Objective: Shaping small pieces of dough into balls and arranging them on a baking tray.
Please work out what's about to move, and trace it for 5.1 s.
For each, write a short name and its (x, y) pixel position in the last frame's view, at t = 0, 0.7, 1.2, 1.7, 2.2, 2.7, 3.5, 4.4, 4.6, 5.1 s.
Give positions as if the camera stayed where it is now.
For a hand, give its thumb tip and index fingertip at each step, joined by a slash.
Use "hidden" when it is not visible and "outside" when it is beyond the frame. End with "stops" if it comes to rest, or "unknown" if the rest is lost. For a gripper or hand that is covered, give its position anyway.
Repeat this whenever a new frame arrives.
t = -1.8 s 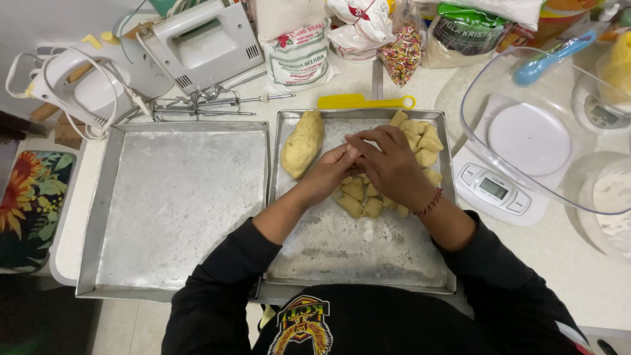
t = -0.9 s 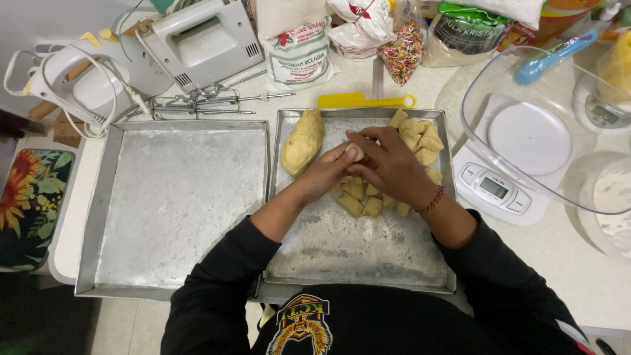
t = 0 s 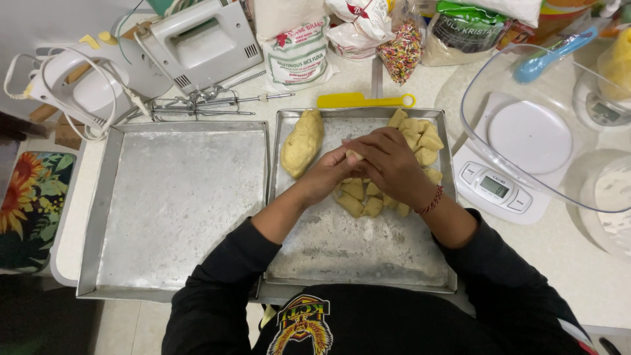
left hand: (356, 156)/(370, 152) (351, 147)/(368, 146) (348, 145)/(368, 144) (355, 148)/(370, 146) (349, 144)/(366, 145) (355, 150)/(372, 149) (354, 151)/(370, 146) (357, 150)/(373, 156) (350, 144)/(371, 156) (354, 150)/(366, 153)
right hand: (350, 160)/(349, 143) (348, 161)/(350, 141) (344, 164)/(344, 135) (347, 163)/(346, 140) (342, 170)/(342, 140) (350, 162)/(349, 139) (345, 162)/(346, 138) (351, 161)/(355, 148) (343, 170)/(351, 138) (346, 165)/(349, 140)

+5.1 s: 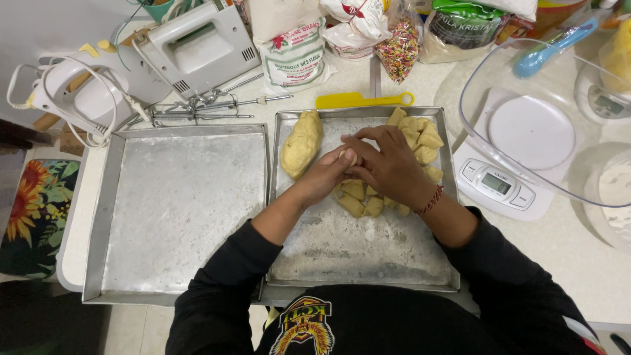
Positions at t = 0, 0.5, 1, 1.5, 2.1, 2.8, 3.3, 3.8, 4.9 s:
left hand: (352, 149)/(365, 152) (355, 153)/(365, 154) (352, 152)/(369, 155) (354, 152)/(369, 154) (354, 152)/(370, 152) (353, 147)/(369, 144) (347, 146)/(367, 136) (354, 152)/(373, 147) (356, 151)/(368, 147)

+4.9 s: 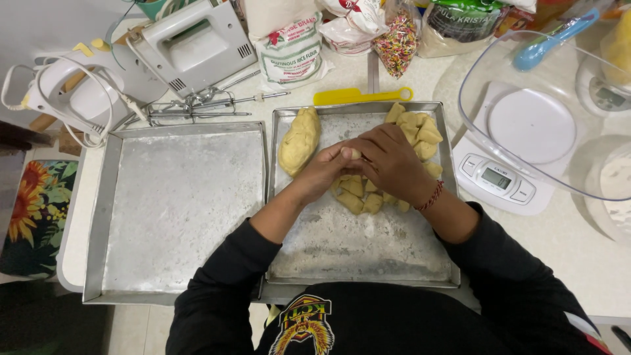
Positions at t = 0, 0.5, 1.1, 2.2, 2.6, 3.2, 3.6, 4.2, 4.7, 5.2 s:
left hand: (354, 147)/(366, 143) (349, 146)/(365, 146) (338, 136)/(368, 145) (325, 129)/(361, 132) (358, 148)/(372, 144) (353, 147)/(369, 145) (357, 147)/(362, 158) (351, 146)/(363, 142) (356, 151)/(362, 151) (349, 148)/(360, 147)

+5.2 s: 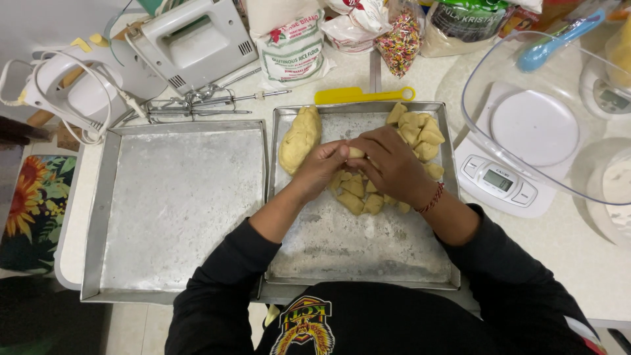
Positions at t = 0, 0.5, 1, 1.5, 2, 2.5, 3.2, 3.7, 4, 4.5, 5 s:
left hand: (350, 147)/(361, 147) (349, 146)/(371, 153) (356, 146)/(366, 153) (348, 141)/(360, 149) (362, 150)/(375, 154) (356, 147)/(365, 156) (349, 143)/(368, 147) (347, 142)/(362, 146) (349, 144)/(366, 153) (349, 143)/(364, 145) (350, 143)/(362, 151)

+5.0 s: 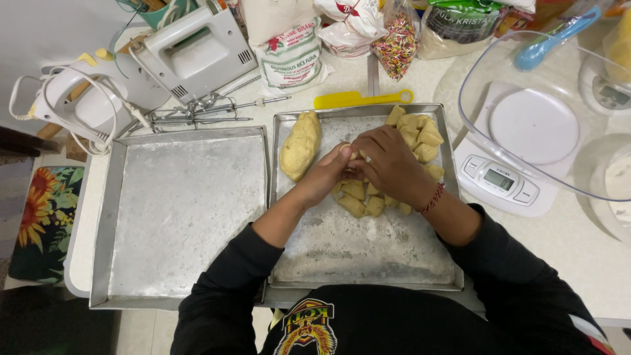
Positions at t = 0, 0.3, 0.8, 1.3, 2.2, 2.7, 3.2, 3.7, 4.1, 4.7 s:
left hand: (349, 147)/(361, 154) (341, 140)/(360, 141) (338, 134)/(340, 169) (340, 142)/(363, 140) (354, 148)/(365, 151) (350, 146)/(365, 147) (352, 147)/(370, 154) (348, 144)/(364, 150) (349, 148)/(363, 154) (352, 150)/(358, 162)
right hand: (349, 160)/(353, 148) (348, 160)/(353, 150) (353, 158)/(352, 151) (351, 158)/(348, 143) (348, 162)/(355, 142) (349, 161)/(350, 140) (349, 160)/(346, 132) (348, 162)/(348, 141) (343, 172)/(354, 153) (349, 165)/(355, 154)

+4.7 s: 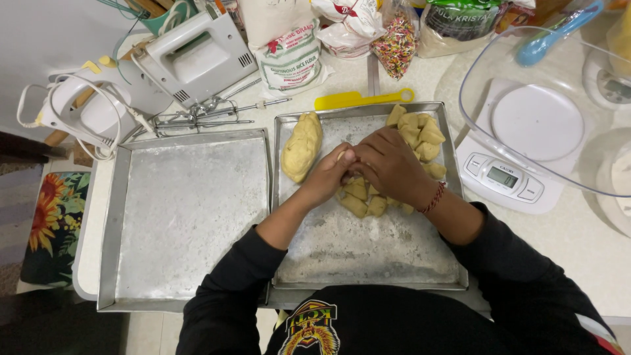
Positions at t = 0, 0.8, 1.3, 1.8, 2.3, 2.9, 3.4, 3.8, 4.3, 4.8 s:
left hand: (352, 150)/(358, 162) (350, 147)/(353, 151) (335, 135)/(346, 155) (345, 144)/(363, 144) (350, 148)/(367, 147) (359, 153)/(369, 158) (351, 146)/(366, 150) (354, 149)/(367, 153) (346, 143)/(363, 152) (351, 148)/(365, 147)
right hand: (349, 165)/(355, 154) (352, 158)/(344, 136) (352, 160)/(347, 145) (350, 159)/(350, 144) (347, 163)/(348, 141) (349, 161)/(348, 143) (347, 163)/(348, 142) (347, 162)/(354, 147) (348, 156)/(349, 143) (348, 162)/(348, 144)

